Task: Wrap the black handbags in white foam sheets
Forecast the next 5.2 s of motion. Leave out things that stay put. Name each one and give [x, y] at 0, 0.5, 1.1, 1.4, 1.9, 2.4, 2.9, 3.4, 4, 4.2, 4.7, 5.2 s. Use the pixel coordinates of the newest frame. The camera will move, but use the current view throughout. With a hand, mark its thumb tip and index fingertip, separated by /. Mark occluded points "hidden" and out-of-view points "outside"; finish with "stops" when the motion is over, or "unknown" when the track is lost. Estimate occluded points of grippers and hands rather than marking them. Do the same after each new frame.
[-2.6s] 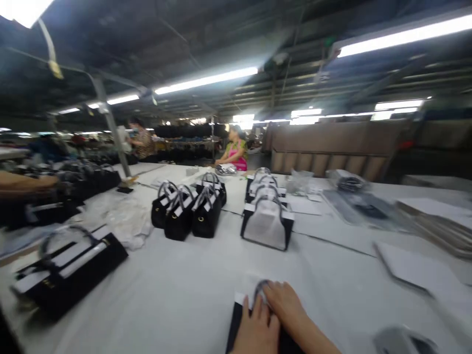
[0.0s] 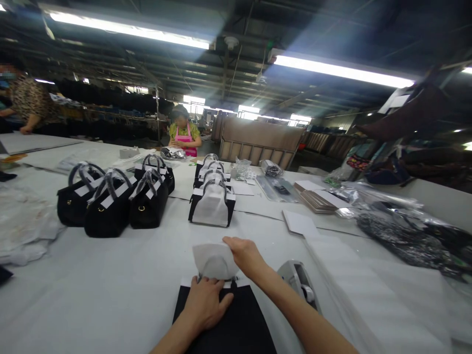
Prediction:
black handbag: [221, 320] [218, 325] [217, 346] [219, 345] [216, 339] outside outside outside outside outside outside outside
white foam sheet: [214, 261] [219, 312] [220, 321] [221, 319] [216, 317] [216, 325] [218, 332] [219, 334] [222, 334] [224, 342] [222, 353] [220, 343]
left hand: [232, 291]/[227, 286] [226, 281]/[231, 291] outside/[224, 335] outside/[219, 349] outside/[225, 335] outside/[232, 349] outside outside outside/[239, 352] outside [222, 340]/[222, 341] outside
right hand: [231, 247]/[225, 248] [250, 345]/[234, 327] outside outside [213, 297]/[211, 287] outside outside outside outside outside outside [220, 341]/[231, 334]

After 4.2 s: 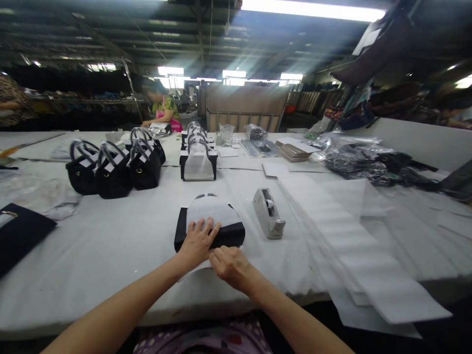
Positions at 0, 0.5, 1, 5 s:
left hand: [215, 243]/[221, 224] [209, 217]/[211, 220] [205, 224]/[211, 226] [228, 241]/[223, 221]
right hand: [215, 258]/[216, 263] [208, 226]/[218, 226] [209, 219]/[217, 218] [242, 225]/[228, 214]

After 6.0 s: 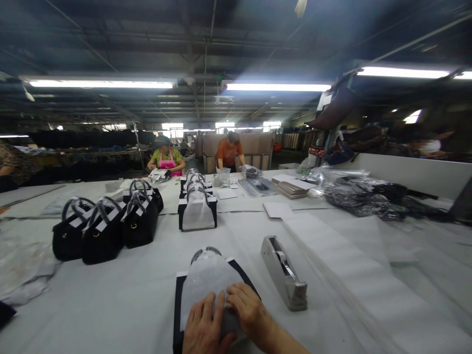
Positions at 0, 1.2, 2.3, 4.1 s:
white foam sheet: [210, 287] [215, 297] [213, 292] [208, 284]
strip of clear tape: hidden [302, 284] [256, 300] [235, 307]
left hand: [230, 325]/[223, 294] [227, 326]/[227, 304] [227, 329]/[229, 304] [231, 332]/[225, 291]
right hand: [232, 302]/[227, 304] [306, 280]/[305, 286] [268, 302]/[268, 311] [232, 300]/[237, 330]

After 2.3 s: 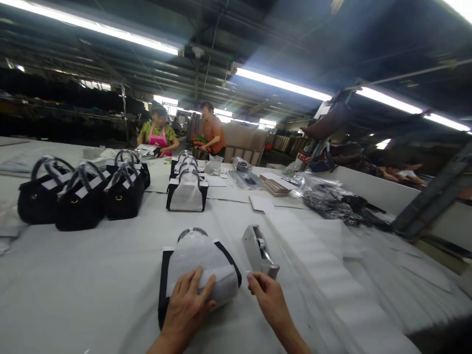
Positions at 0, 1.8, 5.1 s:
strip of clear tape: [237, 277] [211, 285] [215, 278]
left hand: [210, 298]/[215, 278] [215, 301]/[213, 268] unknown
right hand: [251, 279]/[248, 286] [217, 275]/[218, 300] unknown

